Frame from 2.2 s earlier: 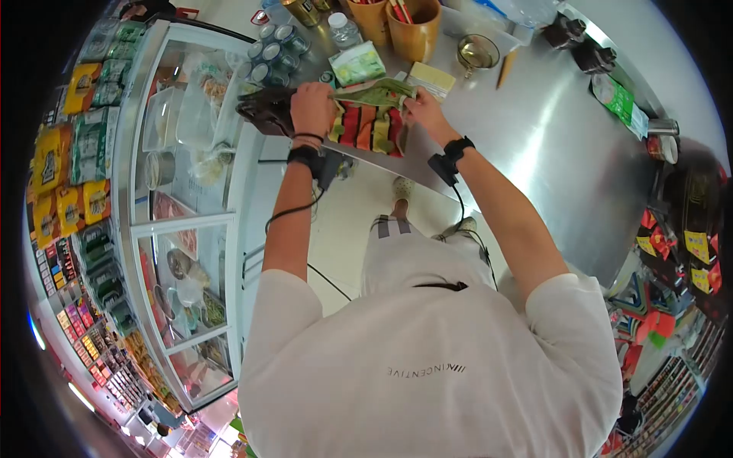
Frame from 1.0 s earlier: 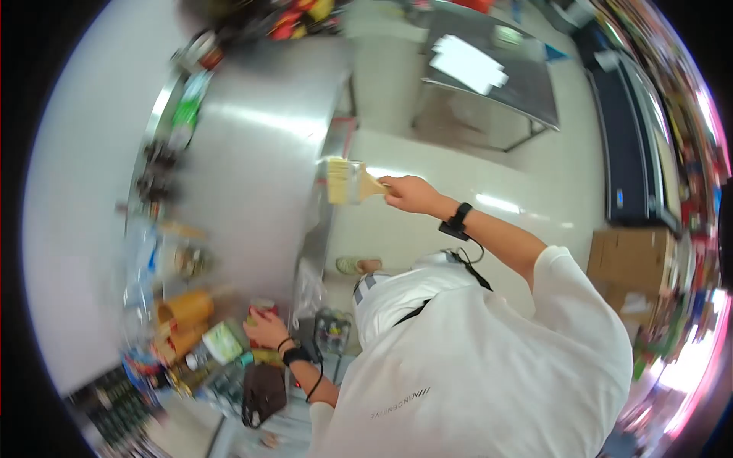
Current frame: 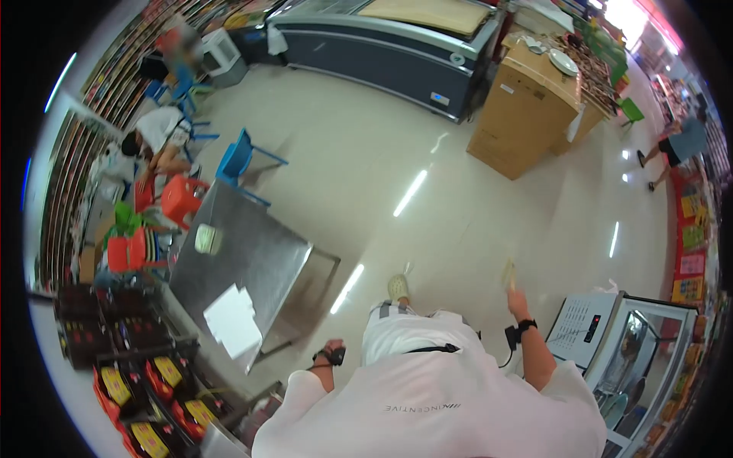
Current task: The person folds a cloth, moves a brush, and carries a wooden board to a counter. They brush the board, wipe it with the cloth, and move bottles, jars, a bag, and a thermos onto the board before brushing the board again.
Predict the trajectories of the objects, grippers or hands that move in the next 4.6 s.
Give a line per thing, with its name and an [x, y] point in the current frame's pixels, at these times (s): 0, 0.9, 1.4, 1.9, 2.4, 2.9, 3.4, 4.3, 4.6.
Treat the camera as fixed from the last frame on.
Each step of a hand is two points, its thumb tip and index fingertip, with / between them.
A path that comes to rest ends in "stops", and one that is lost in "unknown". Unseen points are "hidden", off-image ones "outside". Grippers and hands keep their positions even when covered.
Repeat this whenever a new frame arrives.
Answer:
wide wooden-handled brush: [510, 276] [478, 99] [471, 36] [491, 9] [489, 8] [486, 8] [484, 4] [485, 5] [477, 32]
large wooden board: [426, 13] [426, 13] [426, 13] [426, 13] outside outside outside outside outside
left hand: [345, 349]/[342, 349] [383, 93]/[385, 95] [374, 58]/[376, 62] [414, 30]/[415, 34] [373, 9]/[371, 12] outside/[366, 1] outside/[365, 4] outside/[364, 1] outside
right hand: [508, 289]/[508, 297] [488, 111]/[488, 119] [469, 54]/[473, 56] [483, 20]/[486, 23] [478, 17]/[482, 20] [478, 16]/[482, 18] [476, 11]/[481, 14] [471, 11]/[477, 17] [461, 33]/[465, 43]

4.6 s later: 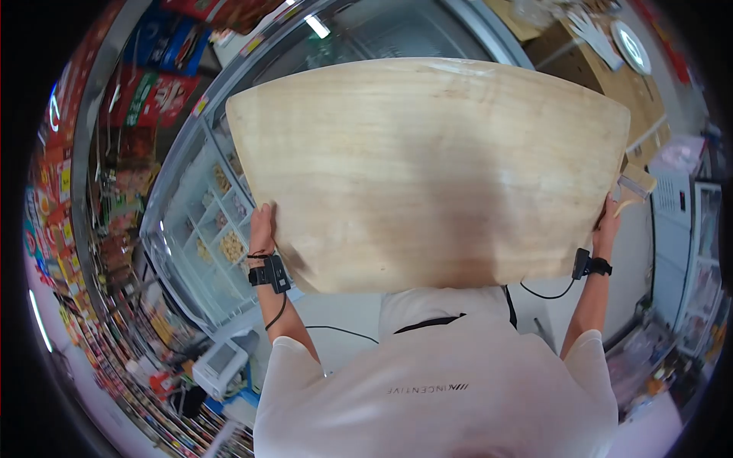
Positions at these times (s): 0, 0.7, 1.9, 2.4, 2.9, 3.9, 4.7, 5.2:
wide wooden-handled brush: [632, 189] [591, 273] [638, 351] [653, 329] [670, 322] [689, 319] [617, 364] [562, 374]
large wooden board: [429, 177] [493, 162] [633, 239] [649, 237] [671, 242] [691, 295] [679, 314] [666, 337]
left hand: [264, 202]/[271, 198] [594, 243]/[558, 222] [667, 338]/[680, 324] [688, 312]/[696, 294] [698, 292]/[706, 275] [705, 323]/[710, 311] [691, 334]/[697, 324] [678, 359]/[685, 350]
right hand: [609, 195]/[606, 192] [574, 261]/[565, 254] [616, 325]/[610, 321] [633, 308]/[626, 302] [651, 304]/[645, 299] [679, 306]/[674, 302] [603, 352]/[599, 350] [553, 356]/[549, 356]

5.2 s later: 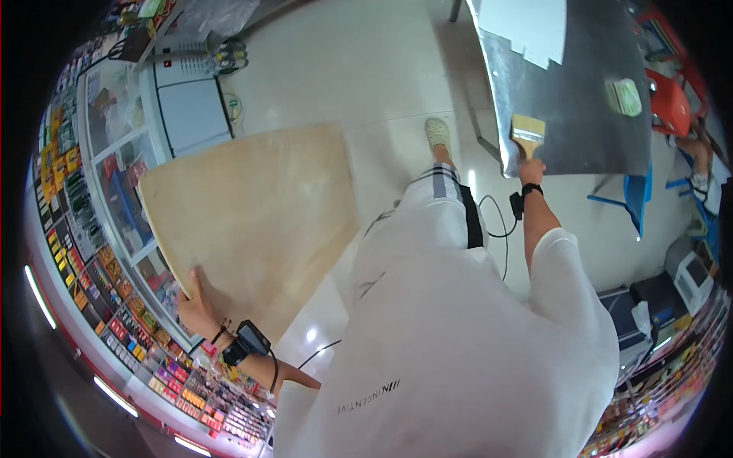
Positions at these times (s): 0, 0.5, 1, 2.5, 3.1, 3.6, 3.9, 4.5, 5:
large wooden board: [252, 223] [206, 150] [148, 175] outside outside outside outside hidden hidden
left hand: [193, 269]/[190, 283] [97, 250]/[111, 266] unknown
right hand: [522, 160]/[528, 165] [529, 137]/[531, 135] [316, 88]/[302, 97] unknown

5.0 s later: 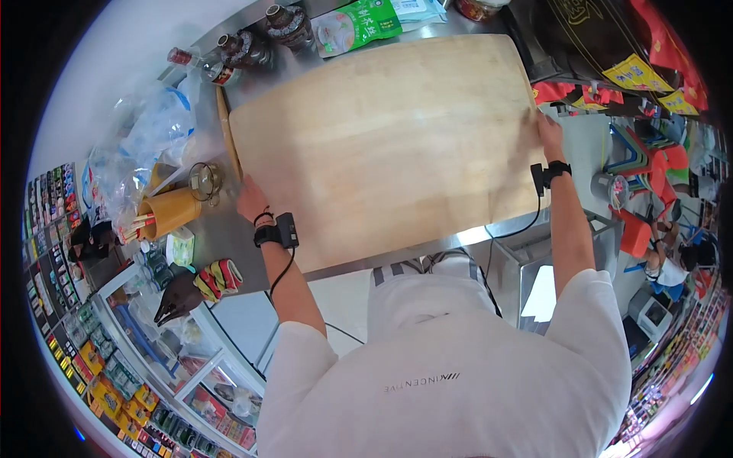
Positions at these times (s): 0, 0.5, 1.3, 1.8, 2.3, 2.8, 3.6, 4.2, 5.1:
wide wooden-handled brush: [527, 355] [527, 355] [527, 355] [522, 353] [532, 367] [548, 245] [572, 137] [557, 161] [312, 78]
left hand: [249, 183]/[244, 181] [363, 220]/[419, 207] [471, 284]/[463, 298] [483, 280]/[474, 280] [482, 293]/[476, 290] [328, 289]/[319, 283] [306, 280]/[291, 268] [305, 276]/[292, 265] unknown
right hand: [536, 110]/[545, 118] [458, 203]/[463, 173] [519, 330]/[517, 329] [522, 358]/[525, 359] [521, 373]/[519, 374] [556, 272]/[562, 262] [575, 138]/[584, 132] [580, 154]/[583, 152] [370, 55]/[364, 62]

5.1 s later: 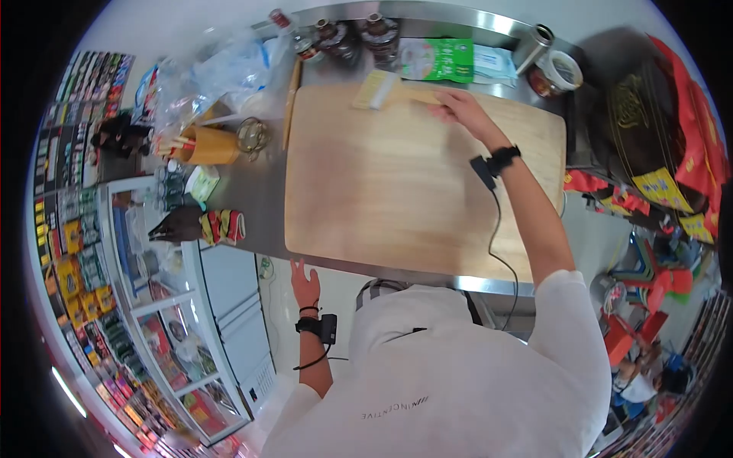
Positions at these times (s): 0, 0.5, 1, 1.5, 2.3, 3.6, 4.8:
red and green striped cloth: [222, 227] [222, 227] [226, 224] [227, 228] [375, 266] [584, 326] [583, 151]
wide wooden-handled brush: [384, 92] [329, 73] [339, 74] stops
right hand: [438, 93]/[431, 97] [367, 73]/[362, 76] [291, 152]/[289, 145] [231, 221]/[231, 216] [415, 283]/[415, 269] [587, 337]/[588, 328] [595, 175]/[591, 157]

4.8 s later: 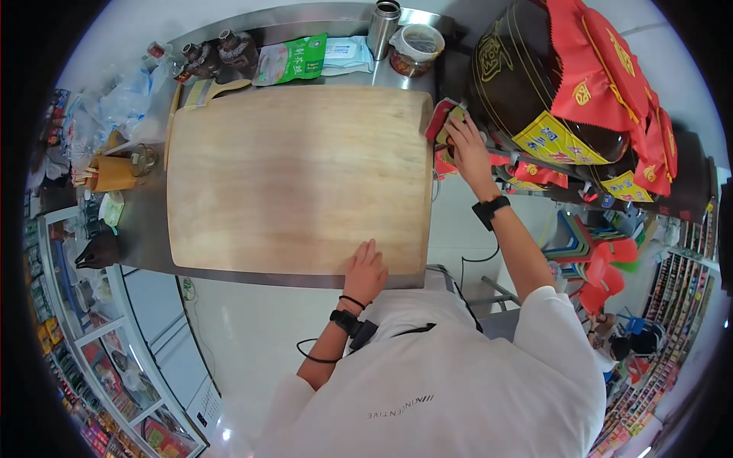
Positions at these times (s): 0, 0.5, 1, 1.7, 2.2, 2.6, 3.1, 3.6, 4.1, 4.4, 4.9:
red and green striped cloth: [447, 121] [438, 90] [369, 211] [351, 221] [363, 200] [338, 241] [355, 251] [332, 277] [251, 253] [248, 241] [271, 244]
wide wooden-handled brush: [207, 92] [207, 92] [207, 92] [207, 92] [207, 92] [207, 92] [207, 92] [207, 92] [205, 93] [207, 93] [259, 72]
left hand: [384, 270]/[380, 255] [378, 267]/[375, 253] [365, 223]/[365, 210] [343, 220]/[346, 217] [366, 197]/[370, 198] [329, 240]/[334, 230] [354, 251]/[358, 240] [325, 274]/[334, 265] [241, 251]/[252, 246] [238, 239]/[249, 235] [262, 241]/[271, 236]
right hand: [460, 144]/[448, 124] [463, 89]/[455, 79] [378, 208]/[370, 199] [462, 222]/[458, 215] [465, 226]/[463, 221] [506, 266]/[498, 261] [453, 376]/[452, 370] [454, 243]/[451, 234] [225, 92]/[225, 90] [231, 89]/[235, 83] [302, 93]/[304, 75]

